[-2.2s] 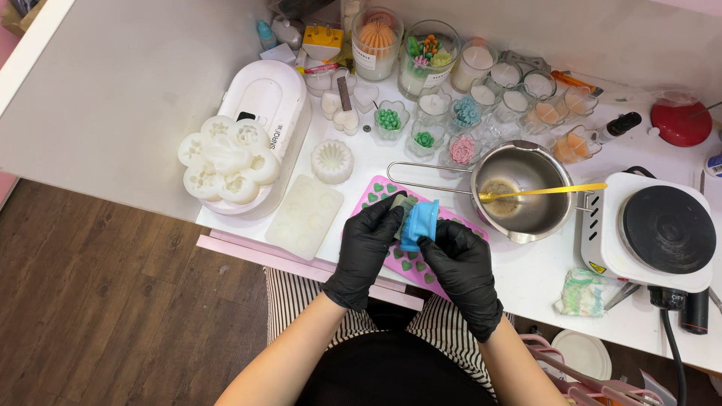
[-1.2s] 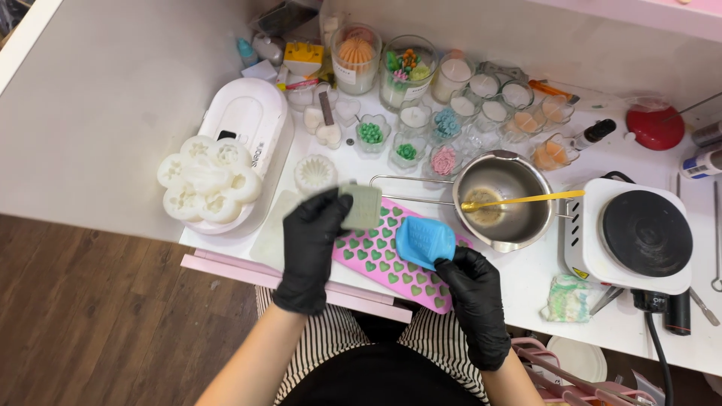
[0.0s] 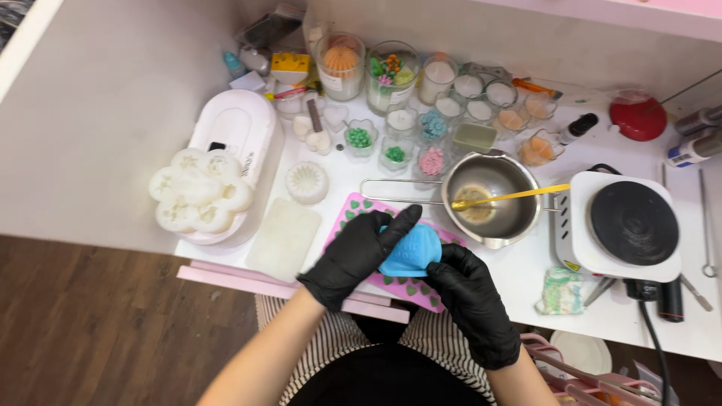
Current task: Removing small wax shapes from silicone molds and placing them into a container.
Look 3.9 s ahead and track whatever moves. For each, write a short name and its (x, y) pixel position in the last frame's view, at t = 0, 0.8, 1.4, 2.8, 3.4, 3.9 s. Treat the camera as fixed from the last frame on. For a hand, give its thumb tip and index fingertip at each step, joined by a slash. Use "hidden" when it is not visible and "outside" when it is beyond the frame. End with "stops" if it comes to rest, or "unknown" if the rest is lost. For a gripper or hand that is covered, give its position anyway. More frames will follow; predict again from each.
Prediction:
blue silicone mold: (411, 250) (463, 279) (524, 270) (497, 277) stops
pink silicone heart mold: (389, 257) (389, 257) (389, 257) (378, 275) (318, 250) (303, 229)
clear glass jar: hidden hidden hidden outside outside (400, 276)
glass lid with knob: hidden hidden hidden outside outside (409, 263)
left hand: (405, 223)/(404, 221) (465, 269)/(449, 250) (511, 272)/(497, 252) (340, 240)/(329, 243) (279, 223)/(271, 213) (398, 300)/(398, 206)
right hand: (433, 270)/(428, 258) (474, 266)/(471, 265) (523, 261)/(529, 262) (510, 65)/outside outside (382, 304)/(442, 233)

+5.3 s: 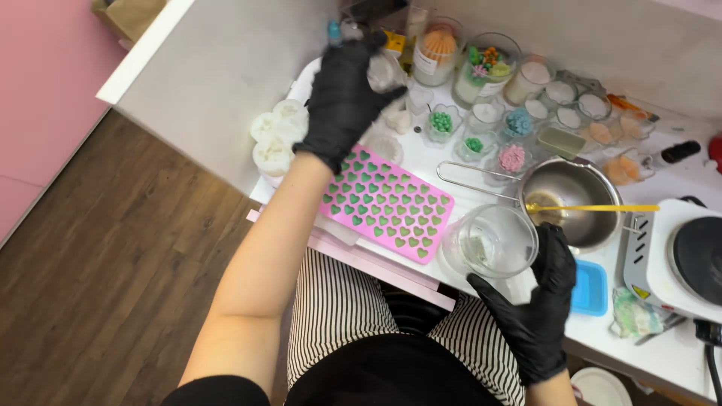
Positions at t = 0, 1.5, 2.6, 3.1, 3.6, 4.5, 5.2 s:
pink silicone heart mold: (385, 203) (385, 203) (398, 193) (399, 190) (400, 205) (388, 202) (390, 202)
clear glass jar: (491, 241) (475, 229) stops
glass lid with knob: (381, 72) (315, 59) stops
green wax heart: hidden hidden (406, 209) (414, 208) (506, 226) (482, 254) (482, 254)
left hand: (401, 92)/(383, 39) (328, 145)/(319, 135) (390, 223)/(387, 207) (395, 216)/(391, 211) (385, 212)/(369, 202) (362, 201)/(359, 192) (378, 200)/(385, 198)
right hand: (472, 279)/(544, 233) (492, 267)/(510, 238) (401, 228)/(405, 193) (409, 222)/(410, 189) (490, 235)/(498, 205) (380, 220)/(381, 185) (386, 211)/(395, 177)

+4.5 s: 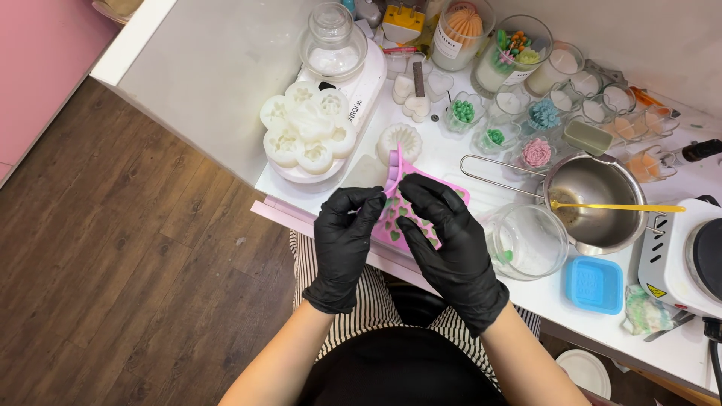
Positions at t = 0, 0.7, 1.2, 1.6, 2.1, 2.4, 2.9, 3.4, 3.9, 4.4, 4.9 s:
pink silicone heart mold: (412, 205) (411, 204) (410, 206) (418, 213) (413, 214) (405, 212) (402, 209) (397, 208) (402, 204) (411, 214) (410, 212)
green wax heart: hidden (417, 200) (415, 203) (524, 219) (515, 227) (509, 232) stops
green wax heart: hidden hidden hidden hidden hidden hidden hidden hidden hidden (440, 193) (514, 244)
left hand: (378, 202)/(376, 192) (396, 201)/(402, 199) (393, 197)/(399, 199) (399, 208)/(380, 196) (388, 196)/(376, 182) (398, 186)/(391, 177) (393, 196)/(381, 185) (370, 194)/(355, 188) (383, 196)/(386, 192) (398, 190)/(394, 194) (382, 186)/(368, 175)
right hand: (403, 225)/(406, 188) (405, 213)/(415, 176) (414, 213)/(422, 192) (513, 230)/(530, 206) (451, 233)/(456, 207) (410, 213)/(414, 176) (406, 220)/(398, 176) (393, 222)/(390, 183) (395, 216)/(402, 177) (432, 203)/(432, 173) (511, 239)/(526, 203)

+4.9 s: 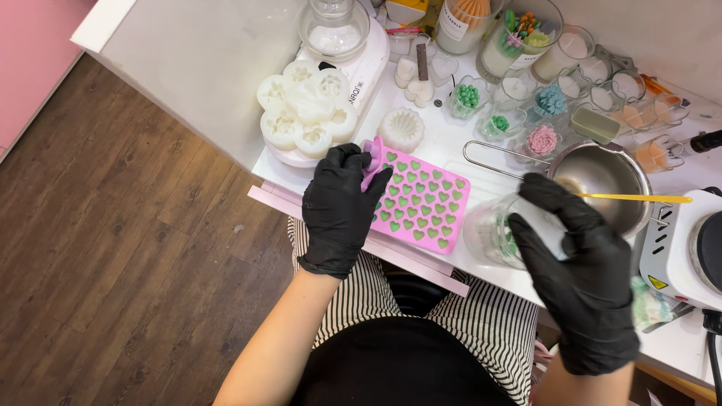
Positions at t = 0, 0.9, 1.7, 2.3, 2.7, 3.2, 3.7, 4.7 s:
pink silicone heart mold: (410, 198) (394, 197) (408, 198) (410, 205) (412, 207) (412, 201) (401, 198) (419, 195)
green wax heart: hidden (385, 170) (539, 207) hidden hidden hidden hidden hidden
left hand: (382, 172)/(368, 160) (374, 167)/(371, 162) (386, 166)/(370, 158) (403, 177)/(401, 175) (412, 177)/(406, 180) (382, 169)/(384, 166) (396, 167)/(389, 163) (398, 161)/(399, 157)
right hand: (512, 227)/(528, 190) (387, 187)/(395, 149) (516, 213)/(529, 184) (418, 202)/(425, 165) (424, 187)/(431, 160) (531, 237)/(551, 205) (419, 205)/(425, 172) (464, 191)/(472, 166)

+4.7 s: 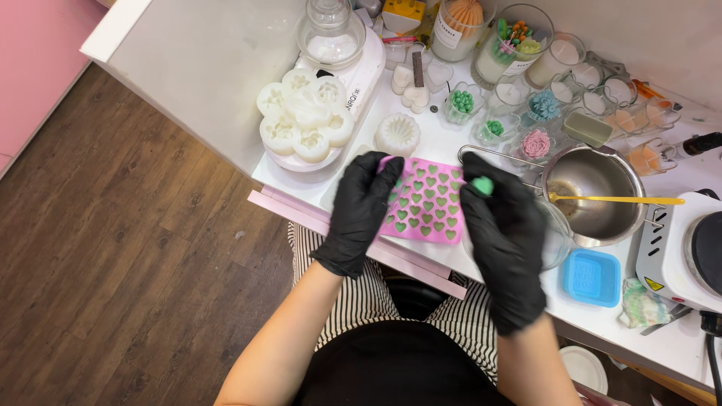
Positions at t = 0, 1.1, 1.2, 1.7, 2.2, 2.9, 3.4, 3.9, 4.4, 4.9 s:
pink silicone heart mold: (417, 200) (421, 207) (418, 206) (408, 196) (417, 193) (417, 197) (418, 193) (422, 197) (405, 189) (412, 183)
green wax heart: hidden hidden hidden hidden hidden hidden (433, 201) (536, 230) hidden hidden
left hand: (396, 167)/(397, 162) (422, 178)/(425, 181) (417, 182)/(416, 179) (379, 180)/(365, 174) (408, 193)/(408, 189) (399, 181)/(390, 180) (414, 185)/(408, 191) (414, 211)/(398, 192) (358, 198)/(354, 192) (386, 210)/(381, 200)
right hand: (461, 195)/(468, 171) (432, 203)/(440, 182) (443, 212)/(449, 189) (499, 236)/(515, 200) (419, 211)/(431, 180) (510, 228)/(529, 201) (420, 216)/(433, 185) (520, 234)/(532, 206) (414, 239)/(404, 210) (397, 225)/(405, 192)

